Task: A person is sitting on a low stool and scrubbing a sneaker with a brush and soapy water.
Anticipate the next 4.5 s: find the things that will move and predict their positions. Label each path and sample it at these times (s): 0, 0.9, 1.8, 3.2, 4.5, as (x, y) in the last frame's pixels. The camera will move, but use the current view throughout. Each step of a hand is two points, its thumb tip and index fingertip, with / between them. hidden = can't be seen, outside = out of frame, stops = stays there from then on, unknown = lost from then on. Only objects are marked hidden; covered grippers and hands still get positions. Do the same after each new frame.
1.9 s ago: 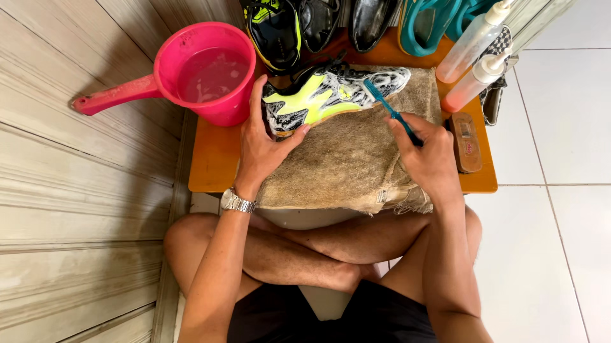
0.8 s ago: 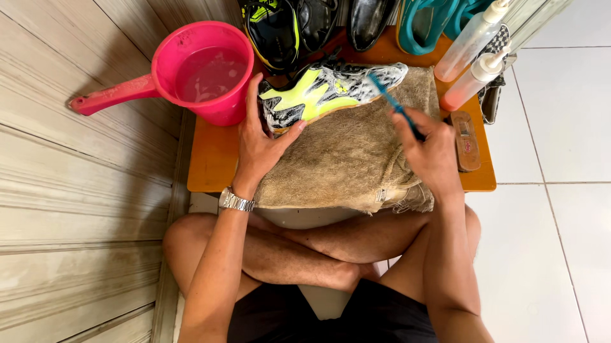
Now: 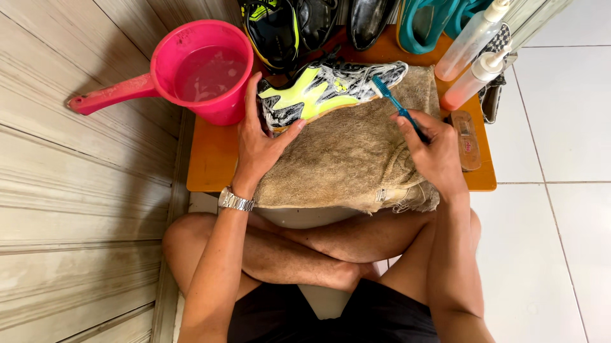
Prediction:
neon yellow and black sneaker: (327, 91) (327, 91) (328, 90) (317, 79) (328, 88)
blue toothbrush: (399, 108) (403, 100) (355, 108) (292, 96) (320, 125)
right hand: (403, 118)/(394, 116) (400, 114)/(392, 114) (350, 127)/(343, 127) (297, 109)/(291, 98) (325, 141)/(323, 127)

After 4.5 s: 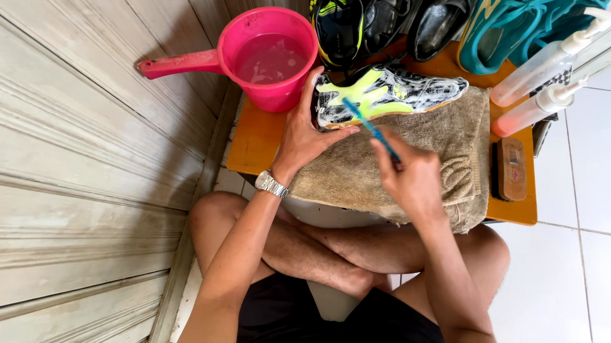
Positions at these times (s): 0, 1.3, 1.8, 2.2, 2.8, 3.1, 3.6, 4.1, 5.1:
blue toothbrush: (370, 129) (384, 131) (380, 123) (397, 116) (398, 112) (395, 116) (400, 102) (407, 125) (408, 116)
right hand: (373, 145)/(373, 131) (386, 149)/(383, 133) (384, 139)/(379, 122) (391, 132)/(387, 118) (399, 128)/(395, 115) (400, 129)/(391, 118) (404, 114)/(391, 109) (407, 138)/(399, 132) (404, 130)/(398, 128)

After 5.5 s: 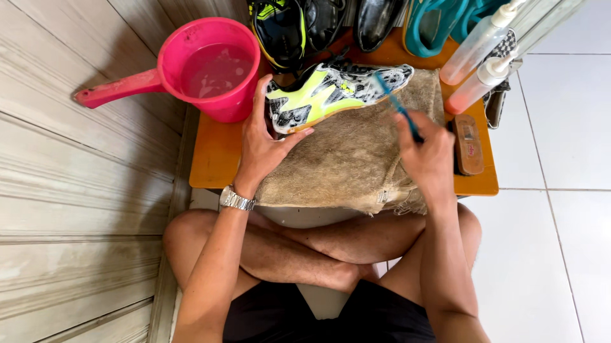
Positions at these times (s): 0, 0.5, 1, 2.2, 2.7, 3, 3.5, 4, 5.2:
neon yellow and black sneaker: (336, 93) (338, 95) (336, 96) (336, 93) (335, 94) (332, 91) (325, 95) (317, 97) (316, 96)
blue toothbrush: (398, 107) (417, 99) (425, 98) (385, 110) (379, 111) (377, 112) (380, 106) (347, 121) (352, 113)
left hand: (315, 131)/(270, 69) (313, 132)/(271, 69) (313, 133)/(270, 72) (313, 131)/(268, 70) (315, 132)/(269, 71) (309, 132)/(266, 79) (304, 138)/(264, 85) (290, 144)/(243, 88) (291, 144)/(244, 87)
right hand: (398, 117)/(390, 117) (421, 108)/(413, 107) (427, 106)/(416, 108) (391, 118)/(383, 114) (383, 120)/(379, 115) (379, 119)/(375, 114) (376, 118)/(372, 114) (354, 132)/(347, 124) (349, 129)/(342, 120)

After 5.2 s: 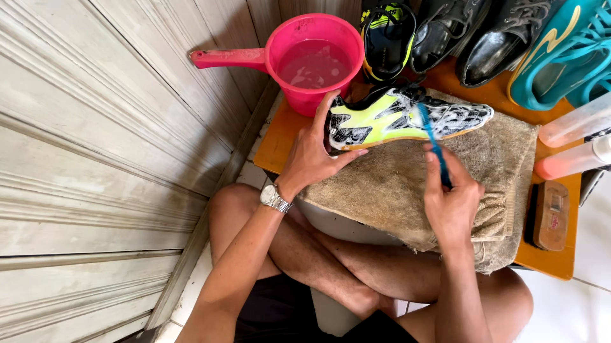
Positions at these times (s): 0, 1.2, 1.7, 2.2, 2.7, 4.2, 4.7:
blue toothbrush: (435, 145) (363, 131) (362, 145) (371, 156) (385, 157) (490, 152) (468, 156)
left hand: (363, 156)/(338, 88) (364, 158)/(339, 87) (366, 155)/(340, 92) (365, 156)/(339, 89) (366, 156)/(340, 89) (383, 151)/(356, 79) (382, 150)/(355, 79)
right hand: (426, 160)/(422, 148) (369, 150)/(368, 137) (371, 152)/(372, 140) (385, 164)/(382, 148) (392, 170)/(384, 150) (480, 166)/(472, 158) (470, 168)/(462, 160)

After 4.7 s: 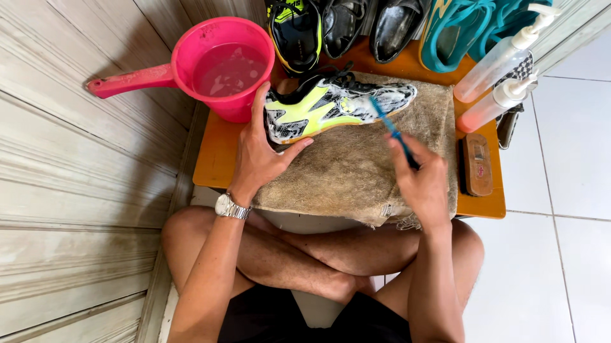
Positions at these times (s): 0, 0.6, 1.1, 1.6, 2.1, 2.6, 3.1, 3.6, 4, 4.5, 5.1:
neon yellow and black sneaker: (336, 105) (335, 107) (336, 107) (339, 115) (339, 115) (339, 118) (340, 117) (339, 113) (338, 111) stops
blue toothbrush: (392, 131) (417, 128) (400, 133) (410, 130) (423, 130) (417, 131) (412, 121) (426, 127) (402, 131) stops
left hand: (313, 142)/(267, 80) (311, 145)/(267, 83) (312, 145)/(268, 85) (309, 145)/(275, 89) (309, 144)/(273, 86) (309, 146)/(276, 88) (309, 145)/(278, 88) (312, 147)/(274, 88) (313, 146)/(271, 86) (314, 145)/(268, 84) (314, 144)/(267, 82)
right hand: (396, 141)/(389, 135) (413, 139)/(406, 136) (407, 140)/(397, 139) (414, 140)/(409, 139) (427, 141)/(418, 140) (417, 139)/(412, 140) (415, 131)/(409, 132) (422, 139)/(417, 138) (408, 138)/(397, 138) stops

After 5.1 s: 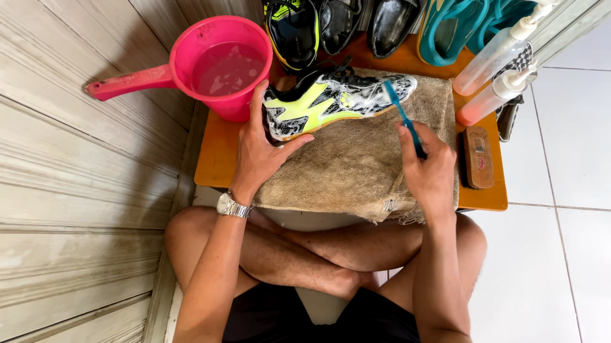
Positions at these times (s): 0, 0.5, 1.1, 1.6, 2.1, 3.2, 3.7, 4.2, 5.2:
blue toothbrush: (405, 119) (415, 117) (411, 120) (416, 123) (412, 123) (418, 121) (425, 117) (420, 119) (411, 124)
right hand: (405, 128)/(399, 126) (411, 129)/(405, 128) (405, 133)/(397, 129) (408, 135)/(401, 131) (411, 132)/(405, 130) (414, 129)/(412, 129) (416, 126)/(417, 126) (412, 131)/(407, 129) (407, 132)/(404, 128)

